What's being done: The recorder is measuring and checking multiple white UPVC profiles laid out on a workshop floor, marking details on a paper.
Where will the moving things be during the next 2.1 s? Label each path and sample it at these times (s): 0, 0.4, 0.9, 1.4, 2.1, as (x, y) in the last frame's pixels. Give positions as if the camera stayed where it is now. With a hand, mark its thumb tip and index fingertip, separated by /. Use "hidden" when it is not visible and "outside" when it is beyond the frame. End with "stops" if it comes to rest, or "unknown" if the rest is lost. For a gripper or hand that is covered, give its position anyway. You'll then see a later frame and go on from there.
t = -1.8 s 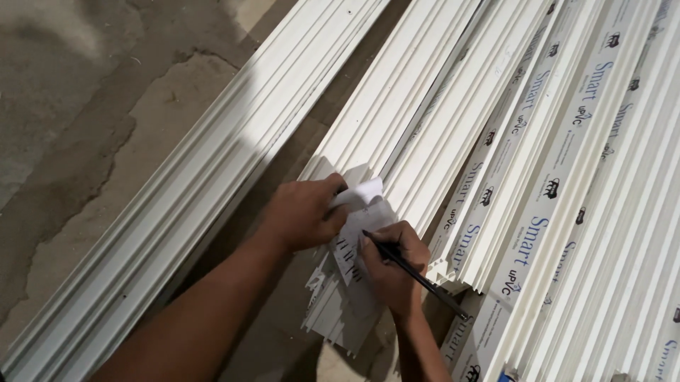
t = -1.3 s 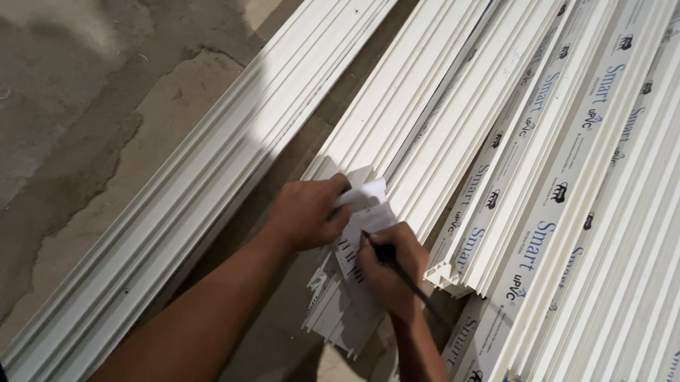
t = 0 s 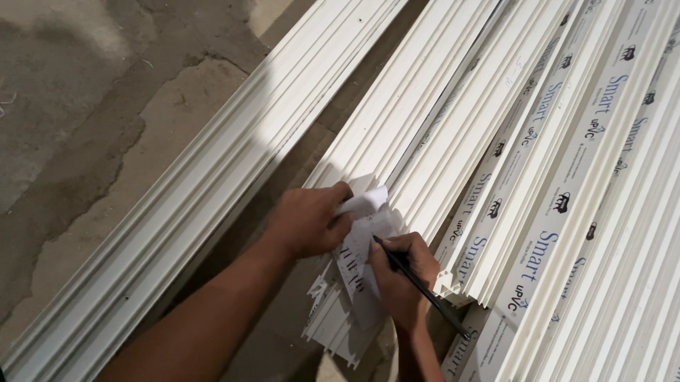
right hand: (376, 244)/(386, 248) (373, 246)/(384, 249) (381, 248)/(390, 252) (375, 250)/(384, 253) (386, 254)/(396, 257)

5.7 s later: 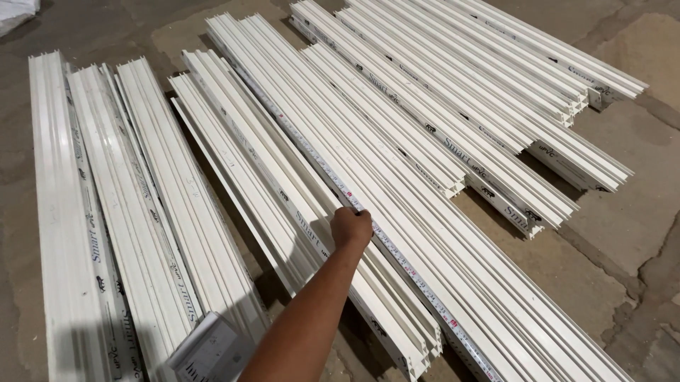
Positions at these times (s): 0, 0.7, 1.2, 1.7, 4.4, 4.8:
tape measure: (382, 236) (375, 247) (374, 265) (446, 325) hidden hidden
medium white uPVC profile: (297, 202) (297, 202) (297, 202) (297, 202) (308, 205) (318, 198)
left hand: (365, 213)/(366, 222) (351, 222)/(349, 225) (340, 212)/(345, 222) (348, 223)/(341, 234) (388, 322)/(369, 326) (367, 308)/(386, 318)

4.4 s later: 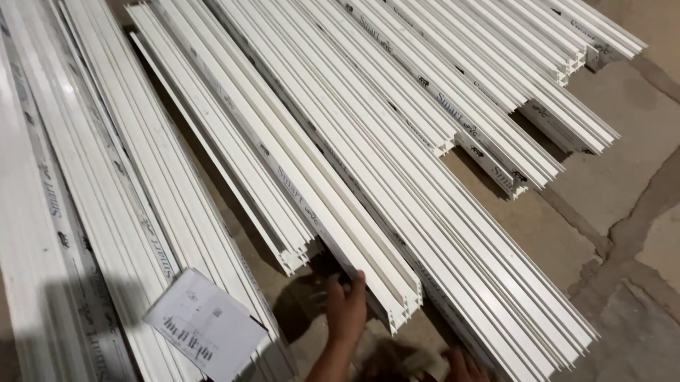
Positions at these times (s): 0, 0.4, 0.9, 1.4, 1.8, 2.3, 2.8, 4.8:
black pen: hidden hidden (405, 301) (426, 298) (443, 294) (392, 334) (403, 343) hidden
medium white uPVC profile: (282, 159) (293, 149) (307, 144) (307, 153) (303, 162) (287, 161) (288, 176) (284, 170)
short white uPVC profile: (218, 138) (218, 138) (218, 138) (218, 138) (218, 138) (215, 143) (204, 151) (214, 155)
left hand: (360, 273)/(342, 277) (341, 260)/(359, 270) (366, 216)/(358, 237) (381, 234)/(356, 248) (357, 235)/(349, 263) (318, 236)/(300, 210) (306, 249)/(254, 231) (385, 207)/(382, 230)

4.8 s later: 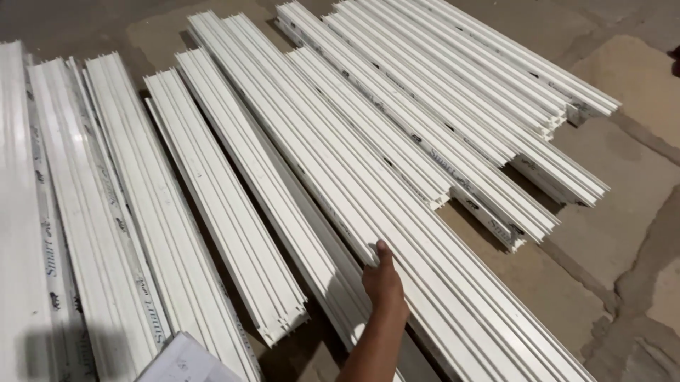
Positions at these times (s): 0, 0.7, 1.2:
long white uPVC profile: (345, 196) (308, 194) (314, 259)
left hand: (381, 243)/(379, 267) (352, 272)/(383, 279) (342, 287)/(331, 310)

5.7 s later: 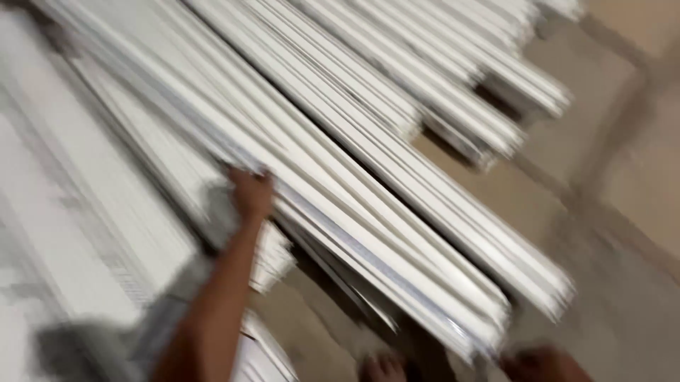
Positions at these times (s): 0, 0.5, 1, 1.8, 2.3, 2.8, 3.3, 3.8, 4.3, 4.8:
white paper notepad: (175, 318) (175, 318) (175, 318) (175, 318) (175, 318) (175, 318) (175, 318) (190, 334) (244, 318) (209, 369)
black pen: hidden outside outside outside outside outside (464, 368) (427, 302) (391, 239) (260, 310)
tape measure: (340, 239) (403, 319) (405, 322) (405, 327) (389, 290) (449, 355) hidden hidden hidden hidden
left hand: (270, 178)/(258, 181) (364, 275)/(342, 252) (347, 275)/(333, 277) (343, 284)/(327, 280) (365, 259)/(349, 248) (391, 311)/(387, 300) (227, 290)/(217, 289) (159, 302)/(147, 294) (212, 292)/(206, 286) (173, 335)/(164, 327)
right hand: (488, 364)/outside outside outside outside outside outside (373, 363)/(383, 351) unknown

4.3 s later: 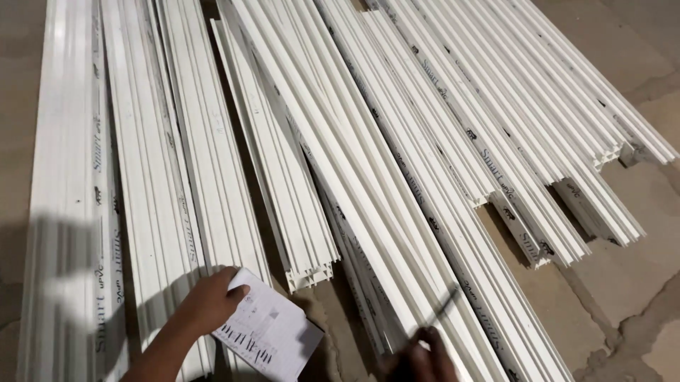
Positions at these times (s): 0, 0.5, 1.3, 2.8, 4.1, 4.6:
white paper notepad: (266, 327) (195, 371) (164, 381) outside (211, 381) (226, 363)
black pen: (438, 316) (299, 329) (278, 347) (273, 362) (295, 367) hidden
left hand: (249, 287)/(242, 279) (209, 313)/(200, 301) (198, 330)/(190, 312) (195, 335)/(189, 328) (239, 308)/(214, 292) (285, 325)/(265, 331)
right hand: (382, 343)/(390, 340) (243, 328)/(242, 327) (220, 352)/(228, 347) (216, 354)/(223, 350) outside outside

